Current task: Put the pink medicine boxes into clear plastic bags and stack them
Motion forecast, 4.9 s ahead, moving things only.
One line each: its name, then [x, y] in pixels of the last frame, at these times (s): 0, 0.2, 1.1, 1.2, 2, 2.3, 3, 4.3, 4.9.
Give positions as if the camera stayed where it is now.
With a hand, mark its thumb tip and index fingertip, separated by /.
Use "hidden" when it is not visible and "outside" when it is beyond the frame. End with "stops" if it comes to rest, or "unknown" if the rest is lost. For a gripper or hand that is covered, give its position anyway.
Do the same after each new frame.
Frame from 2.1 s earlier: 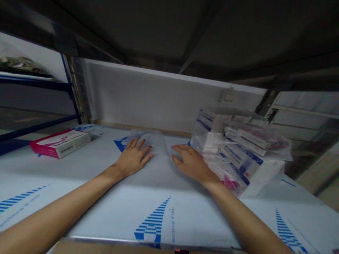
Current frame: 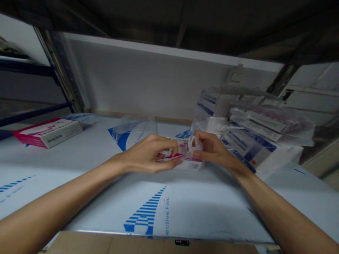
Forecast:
magenta and white medicine box: [183, 155] [182, 156] [184, 154] [184, 156] [187, 150] [190, 143] [187, 138] [190, 131] [191, 127]
clear plastic bag: [186, 152] [181, 152] [184, 156] [184, 157] [175, 156] [176, 152] [180, 156] [179, 154] [171, 150]
left hand: [178, 160]/[171, 159] [173, 152]/[170, 156] [179, 156]/[178, 149] [176, 155]/[178, 149] [175, 161]/[177, 131] [174, 159]/[173, 130] [171, 156]/[168, 147] [170, 155]/[169, 140] [171, 146]/[183, 129]
right hand: [189, 154]/[196, 151] [184, 148]/[189, 152] [183, 170]/[176, 147] [180, 169]/[170, 144] [194, 160]/[179, 129] [194, 154]/[190, 123] [187, 139]/[191, 125] [198, 129]/[196, 122] [194, 130]/[193, 121]

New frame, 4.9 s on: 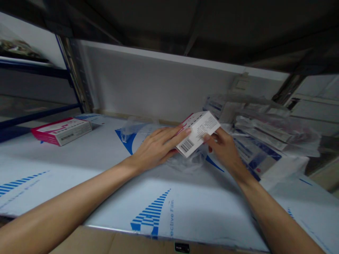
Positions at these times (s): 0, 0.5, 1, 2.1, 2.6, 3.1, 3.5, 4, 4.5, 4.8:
magenta and white medicine box: [197, 133] [174, 115] [70, 88] [59, 121] stops
clear plastic bag: [186, 162] [186, 162] [186, 162] [186, 162] [186, 162] [183, 160] [194, 160] [205, 152] [196, 154] [189, 155]
left hand: [177, 149]/[190, 134] [155, 138]/[148, 98] [26, 109]/[28, 100] [61, 138]/[30, 114] [100, 130]/[108, 121] [167, 146]/[171, 140] [173, 159]/[174, 153] [165, 156]/[159, 160] [169, 155]/[170, 144] [164, 139]/[161, 134]
right hand: [200, 135]/[199, 126] [199, 122]/[199, 106] [70, 85]/[79, 78] [51, 132]/[40, 130] [128, 133]/[109, 133] [178, 146]/[169, 136] [185, 133]/[184, 130] [220, 114]/[220, 120] [215, 117]/[221, 124] [218, 120]/[222, 128]

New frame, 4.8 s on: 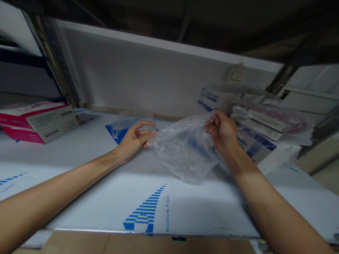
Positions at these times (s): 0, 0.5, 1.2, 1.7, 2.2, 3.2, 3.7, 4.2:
clear plastic bag: [184, 148] [184, 148] [164, 137] [167, 131] [168, 131] [159, 131] [163, 141] [168, 159]
left hand: [157, 133]/[154, 128] [156, 138]/[154, 137] [151, 134]/[147, 118] [157, 135]/[155, 121] [155, 139]/[152, 135] [132, 121]/[131, 114] [135, 122]/[141, 125] [153, 138]/[151, 131]
right hand: [213, 112]/[217, 120] [209, 114]/[209, 118] [176, 142]/[173, 134] [177, 132]/[183, 127] [184, 125]/[191, 122] [181, 132]/[186, 123] [185, 125]/[186, 124] [181, 124]/[172, 138]

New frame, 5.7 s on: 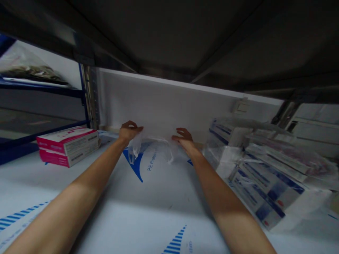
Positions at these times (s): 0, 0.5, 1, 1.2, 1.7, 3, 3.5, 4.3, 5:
clear plastic bag: [155, 145] [149, 146] [162, 157] [161, 159] [159, 160] [165, 160] [162, 157] [163, 159] [163, 159]
flat pale pink medicine box: [281, 159] [281, 159] [281, 159] [281, 159] [281, 159] [281, 159] [281, 159] [279, 154] [212, 163]
clear plastic bag: [286, 155] [286, 155] [286, 155] [286, 155] [286, 155] [286, 155] [286, 155] [271, 152] [202, 162]
left hand: [143, 128]/[139, 127] [138, 144]/[136, 136] [155, 143]/[153, 134] [160, 142]/[158, 135] [156, 151]/[153, 145] [157, 161]/[164, 161] [157, 158]/[163, 155] [203, 190]/[217, 181] [191, 161]/[195, 151]
right hand: [172, 137]/[174, 128] [161, 147]/[162, 143] [170, 145]/[171, 141] [163, 145]/[164, 139] [157, 153]/[163, 146] [193, 169]/[187, 166] [193, 170]/[188, 167] [277, 154]/[267, 149] [224, 176]/[218, 168]

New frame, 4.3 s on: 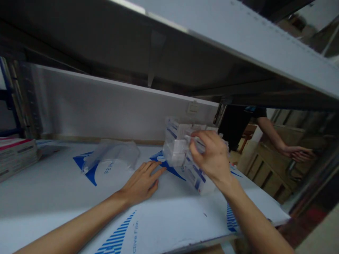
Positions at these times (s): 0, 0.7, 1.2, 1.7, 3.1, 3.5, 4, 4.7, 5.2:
flat pale pink medicine box: [200, 141] [161, 156] [159, 180] [160, 182] [158, 181] [157, 181] [158, 182] stops
clear plastic bag: [197, 140] [153, 156] [158, 177] [159, 179] [158, 175] [158, 174] [159, 174] [159, 175] [163, 168]
left hand: [154, 179]/[165, 169] [140, 156]/[145, 147] [152, 182]/[157, 176] [150, 181]/[154, 182] [150, 170]/[156, 164] [148, 170]/[155, 164] [150, 172]/[158, 166] [153, 171]/[155, 171] [148, 171]/[152, 165]
right hand: [191, 141]/[188, 138] [162, 162]/[158, 157] [163, 175]/[158, 172] [164, 174]/[157, 173] [166, 169]/[161, 165] [171, 165]/[166, 159] [167, 164]/[162, 160] [164, 165]/[160, 164] [171, 159]/[167, 152]

